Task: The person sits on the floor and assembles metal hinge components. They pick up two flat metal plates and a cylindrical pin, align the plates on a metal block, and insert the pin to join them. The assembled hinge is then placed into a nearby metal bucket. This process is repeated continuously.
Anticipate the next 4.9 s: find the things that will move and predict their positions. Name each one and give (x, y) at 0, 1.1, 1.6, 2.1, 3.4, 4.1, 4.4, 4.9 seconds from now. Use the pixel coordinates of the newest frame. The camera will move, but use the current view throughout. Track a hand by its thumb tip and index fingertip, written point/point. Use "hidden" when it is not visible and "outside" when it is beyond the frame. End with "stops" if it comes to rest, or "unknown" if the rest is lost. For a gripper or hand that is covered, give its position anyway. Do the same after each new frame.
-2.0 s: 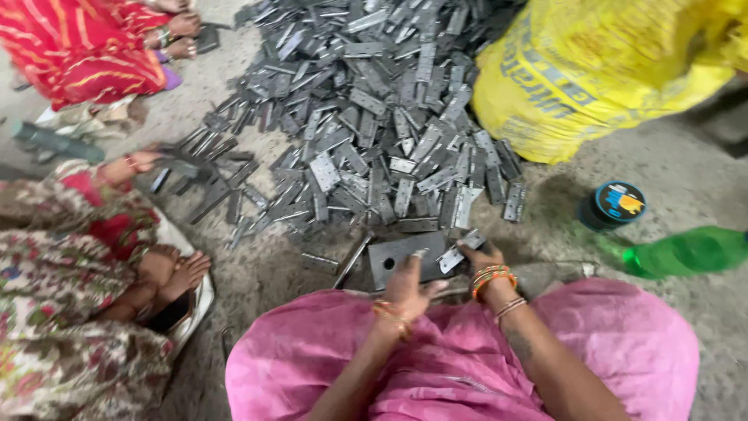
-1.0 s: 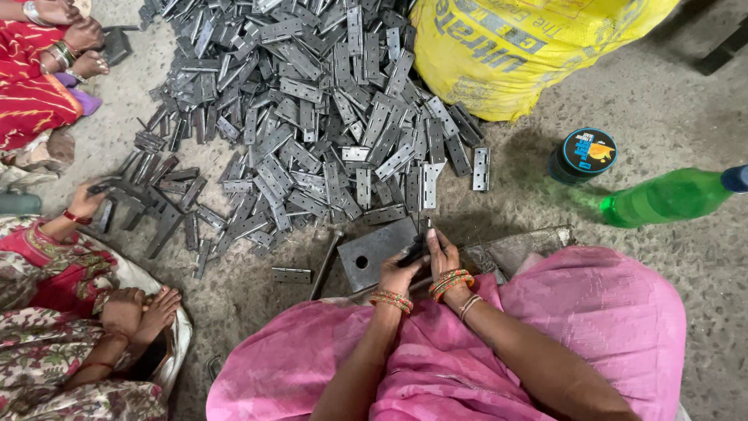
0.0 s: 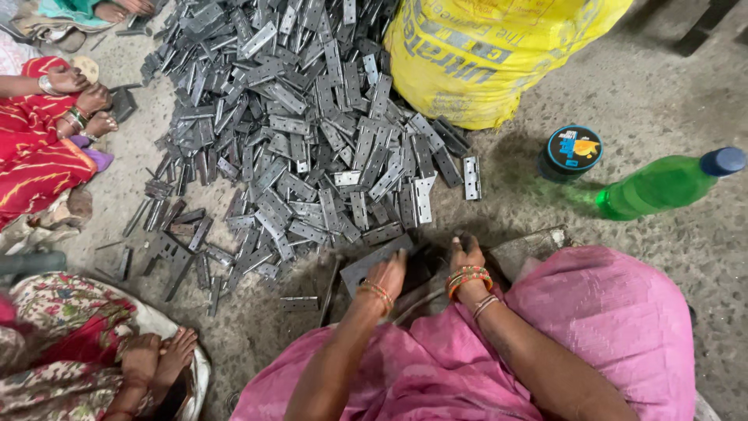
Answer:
stack of metal hinges: (437, 256) (437, 236) (484, 207) (451, 209) (467, 208) (468, 209) (440, 220) (449, 229)
left hand: (405, 258)/(407, 241) (436, 241)/(440, 245) (460, 174)/(433, 165) (443, 216)/(439, 199) (438, 208)/(428, 201) (414, 258)/(410, 246) (432, 251)/(427, 230) (449, 244)/(446, 233)
right hand: (452, 226)/(461, 222) (446, 207)/(448, 212) (482, 200)/(488, 194) (455, 192)/(466, 199) (471, 180)/(479, 175) (462, 206)/(472, 198) (442, 198)/(448, 195) (456, 200)/(446, 206)

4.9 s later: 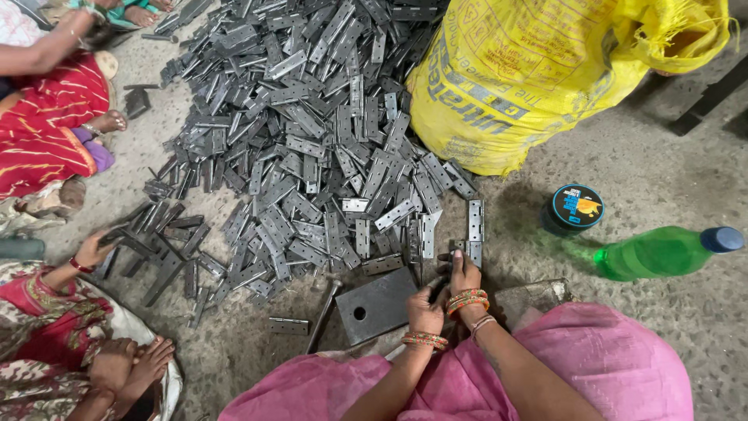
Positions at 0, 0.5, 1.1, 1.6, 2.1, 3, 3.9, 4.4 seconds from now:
stack of metal hinges: (449, 271) (450, 266) (465, 261) (465, 261) (465, 261) (465, 261) (465, 262) (459, 258)
metal hinge with holes: hidden hidden (433, 265) (425, 282) (423, 286) (313, 168) hidden hidden
left hand: (446, 287)/(445, 275) (450, 283)/(444, 272) (434, 281)/(427, 281) (313, 339)/(310, 334) (314, 322)/(303, 320) (313, 210)/(321, 208) (384, 239)/(379, 225) (392, 290)/(397, 275)
right hand: (458, 243)/(447, 248) (462, 241)/(450, 247) (432, 257)/(434, 251) (420, 270)/(423, 257) (418, 271)/(426, 258) (488, 250)/(486, 237) (472, 236)/(469, 230) (461, 257)/(457, 242)

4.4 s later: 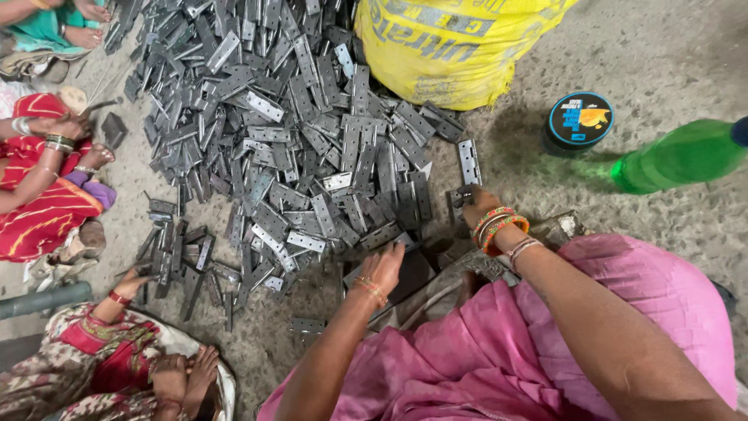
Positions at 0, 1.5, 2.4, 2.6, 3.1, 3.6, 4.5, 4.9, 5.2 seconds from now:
stack of metal hinges: (462, 205) (474, 206) (469, 213) (469, 212) (468, 210) (446, 221) (465, 213) (465, 211) (465, 203)
left hand: (400, 254)/(402, 238) (423, 216)/(417, 209) (399, 221)/(391, 215) (399, 245)/(393, 250) (391, 249)/(385, 249) (437, 234)/(431, 230) (435, 233)/(429, 226) (408, 259)/(403, 245) (465, 220)/(458, 209)
right hand: (465, 202)/(458, 186) (480, 174)/(477, 158) (481, 177)/(473, 162) (481, 179)/(473, 166) (474, 184)/(466, 172) (441, 212)/(445, 196) (474, 183)/(467, 166) (466, 187)/(467, 175) (456, 182)/(466, 169)

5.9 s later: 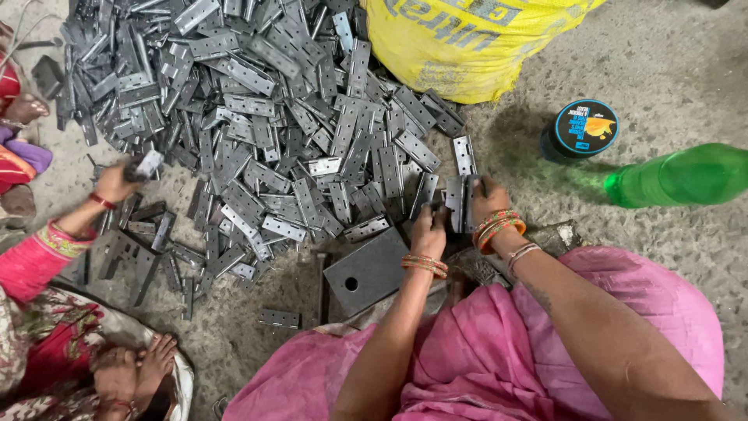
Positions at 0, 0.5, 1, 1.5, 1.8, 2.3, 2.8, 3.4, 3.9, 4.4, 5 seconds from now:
stack of metal hinges: (462, 205) (459, 211) (462, 214) (459, 214) (454, 213) (448, 213) (447, 211) (449, 209) (437, 186) (388, 257) (395, 242)
left hand: (442, 202)/(436, 200) (402, 183)/(374, 171) (439, 201)/(425, 190) (407, 197)/(399, 184) (412, 210)/(398, 190) (411, 200)/(408, 191) (406, 201)/(398, 200) (435, 219)/(417, 206) (425, 207)/(415, 189) (372, 260)/(365, 251) (395, 253)/(373, 233)
right hand: (473, 173)/(474, 173) (470, 187)/(475, 172) (468, 192)/(480, 203) (458, 216)/(489, 202) (451, 218)/(486, 196) (437, 223)/(473, 202) (440, 216)/(464, 209) (428, 210)/(473, 211) (423, 199)/(448, 192) (385, 265)/(385, 230) (383, 252)/(392, 219)

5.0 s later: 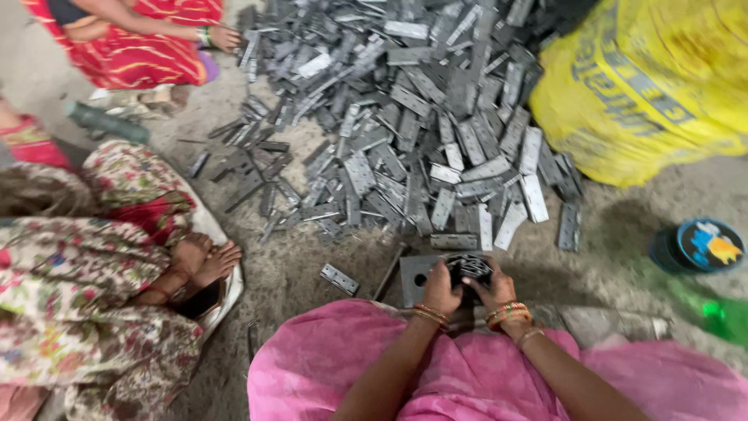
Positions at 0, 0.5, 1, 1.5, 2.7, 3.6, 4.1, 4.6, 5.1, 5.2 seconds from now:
stack of metal hinges: (469, 270) (475, 260) (279, 355) hidden hidden hidden hidden hidden hidden hidden
small stack of metal hinges: hidden hidden hidden hidden hidden hidden hidden (503, 260) (506, 279) (502, 274)
left hand: (461, 281)/(448, 254) (472, 277)/(457, 252) (299, 380)/(272, 337) outside (537, 208)/(546, 195) (533, 208)/(550, 199) (459, 273)/(467, 258) (507, 267)/(502, 254) (491, 279)/(495, 269) (486, 273)/(488, 266)
right hand: (459, 272)/(478, 248) (461, 258)/(483, 247) (366, 288)/(352, 261) (499, 261)/(504, 249) (542, 242)/(542, 238) (545, 241)/(563, 245) (535, 247)/(545, 244) (518, 243)/(512, 245) (520, 256)/(518, 261) (519, 257)/(520, 263)

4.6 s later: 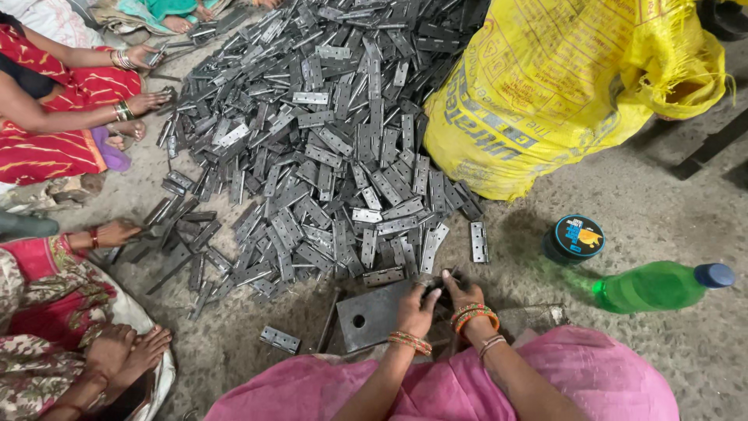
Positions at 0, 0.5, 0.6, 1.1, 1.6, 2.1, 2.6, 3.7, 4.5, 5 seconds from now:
small stack of metal hinges: (435, 288) (442, 305) (438, 301) (461, 291) (461, 290) (458, 285) (453, 277) (448, 285) (465, 283) (468, 281)
left hand: (439, 294)/(433, 282) (428, 308)/(430, 298) (424, 303)/(425, 296) (393, 280)/(381, 277) (417, 273)/(385, 254) (388, 260)/(382, 253) (408, 268)/(402, 261) (391, 269)/(392, 269) (399, 248)/(402, 228) (391, 254)/(387, 247)
right hand: (443, 269)/(440, 272) (449, 280)/(450, 286) (449, 282)/(452, 287) (455, 280)/(465, 290) (451, 280)/(461, 281) (452, 278)/(461, 275) (455, 261)/(460, 269) (450, 263)/(451, 275) (462, 267)/(466, 269) (465, 267)/(469, 270)

